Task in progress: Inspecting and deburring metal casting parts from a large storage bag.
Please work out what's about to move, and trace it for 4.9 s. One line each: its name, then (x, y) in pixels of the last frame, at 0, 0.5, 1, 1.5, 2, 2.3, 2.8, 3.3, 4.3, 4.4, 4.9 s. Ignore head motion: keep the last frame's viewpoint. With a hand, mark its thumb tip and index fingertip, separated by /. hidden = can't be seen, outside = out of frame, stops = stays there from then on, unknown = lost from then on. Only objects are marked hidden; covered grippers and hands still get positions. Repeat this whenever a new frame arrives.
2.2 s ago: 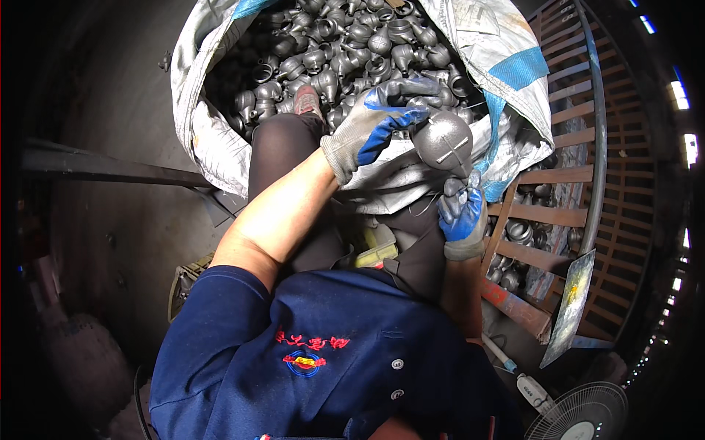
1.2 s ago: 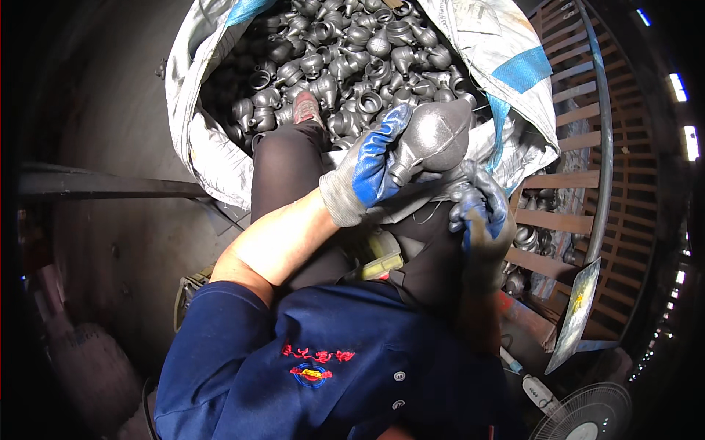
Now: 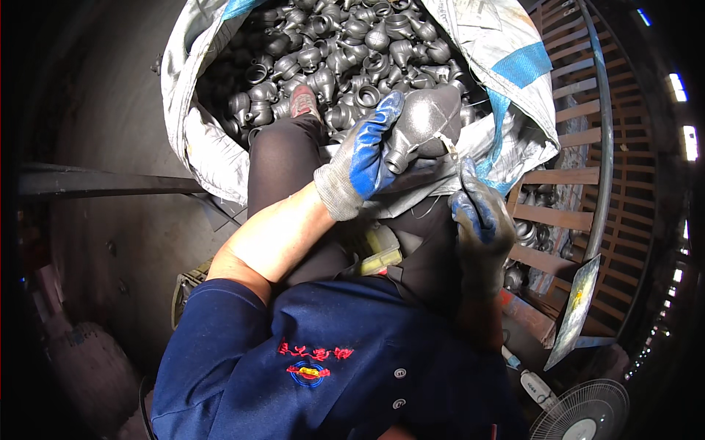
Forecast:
thin metal deburring tool: (456, 165) (454, 166) (456, 167) (451, 166) (455, 168) (450, 167) (450, 169) (447, 170) (443, 163) (443, 164) (490, 153)
left hand: (403, 117)/(434, 98) (417, 120)/(441, 102) (433, 154)/(436, 103) (402, 98)/(438, 102) (416, 123)/(438, 105) (420, 125)/(428, 106) (418, 130)/(425, 112) (404, 135)/(415, 104) (413, 122)/(431, 105) (415, 126)/(431, 104) (417, 147)/(409, 112)
right hand: (466, 209)/(470, 186) (462, 210)/(466, 189) (463, 208)/(468, 187) (461, 209)/(464, 190) (463, 210)/(467, 190) (463, 210)/(464, 189) (469, 214)/(467, 192) (466, 214)/(463, 190) (426, 187)/(444, 158) (431, 183)/(448, 155) (467, 175)/(479, 137)

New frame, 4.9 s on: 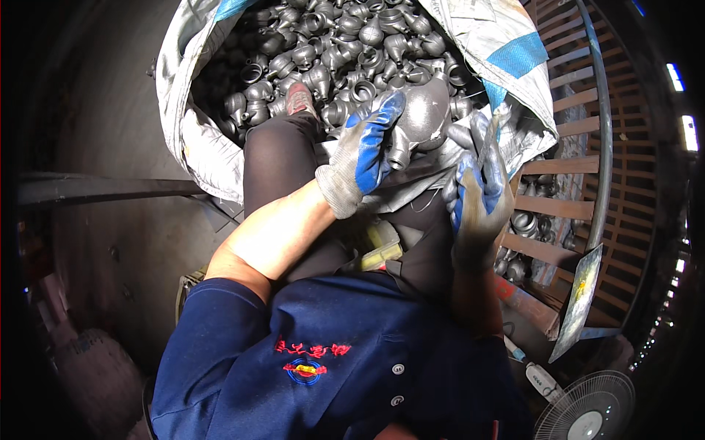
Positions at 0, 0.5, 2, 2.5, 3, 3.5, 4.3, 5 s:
thin metal deburring tool: (487, 143) (440, 155) (442, 157) (445, 158) (445, 159) (442, 162) (410, 163) (412, 163)
left hand: (413, 140)/(404, 105) (400, 139)/(406, 96) (402, 110)/(422, 96) (422, 144)/(417, 101) (404, 135)/(402, 97) (397, 100)/(420, 97) (401, 107)/(426, 102) (416, 136)/(421, 103)
right hand: (464, 165)/(475, 127) (442, 168)/(441, 133) (460, 200)/(455, 167) (464, 197)/(460, 168) (462, 197)/(458, 168) (464, 200)/(458, 171) (418, 188)/(428, 158) (423, 182)/(430, 143)

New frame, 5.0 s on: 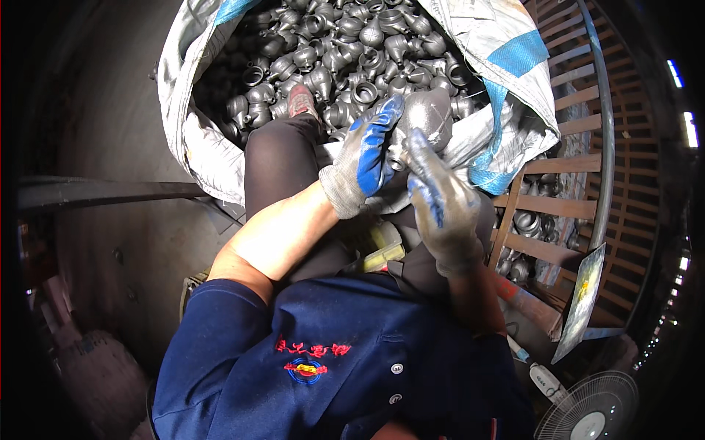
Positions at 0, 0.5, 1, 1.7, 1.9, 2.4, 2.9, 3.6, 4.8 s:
bulb-shaped gray metal casting: (425, 120) (422, 127) (414, 167) (451, 147) (457, 151) (418, 134) (421, 139) (451, 159) (442, 159)
thin metal deburring tool: (411, 165) (456, 168) (472, 166) (496, 198) (500, 202) (469, 177) (477, 181) (489, 189) (478, 186)
left hand: (414, 137)/(419, 104) (403, 106)/(429, 100) (378, 161)/(394, 130) (396, 100)/(412, 89) (398, 118)/(417, 96) (368, 138)/(384, 124) (387, 143)/(394, 126) (449, 170)/(438, 103) (432, 129)/(432, 117)
right hand: (422, 183)/(428, 144) (457, 179)/(457, 147) (464, 164)/(462, 155) (497, 190)/(488, 178) (498, 192)/(491, 181) (463, 163)/(453, 155) (472, 168)/(467, 172) (488, 190)/(480, 180) (481, 187)/(476, 188)

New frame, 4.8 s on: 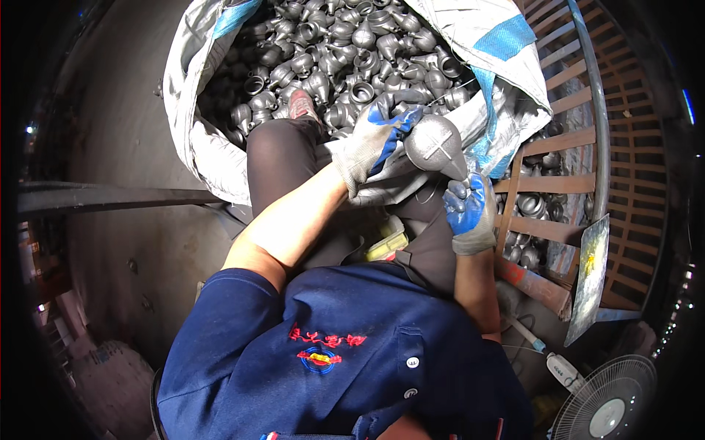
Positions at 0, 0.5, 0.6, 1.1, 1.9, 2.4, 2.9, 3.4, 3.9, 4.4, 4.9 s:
bulb-shaped gray metal casting: (434, 144) (438, 144) (438, 144) (440, 142) (435, 146) (443, 161) (424, 163) (423, 152) (490, 31) (597, 127) hidden
thin metal deburring tool: (474, 168) (477, 170) (477, 170) (503, 169) (495, 173) (510, 175) (492, 135) (470, 153) (423, 140) (392, 134) hidden
left hand: (420, 114)/(420, 103) (425, 123)/(426, 101) (425, 126)/(426, 102) (426, 121)/(429, 97) (415, 152)/(426, 128) (402, 129)/(418, 115) (396, 144)/(417, 142) (398, 160)/(404, 136) (488, 27)/(491, 11) (610, 113)/(611, 113) outside
right hand: (477, 169)/(472, 171) (475, 169)/(471, 174) (478, 170)/(473, 172) (485, 168)/(476, 160) (483, 172)/(476, 171) (493, 175)/(485, 165) (476, 153)/(472, 139) (444, 163)/(465, 139) (416, 186)/(412, 178) (387, 171)/(386, 167) (449, 193)/(438, 182)

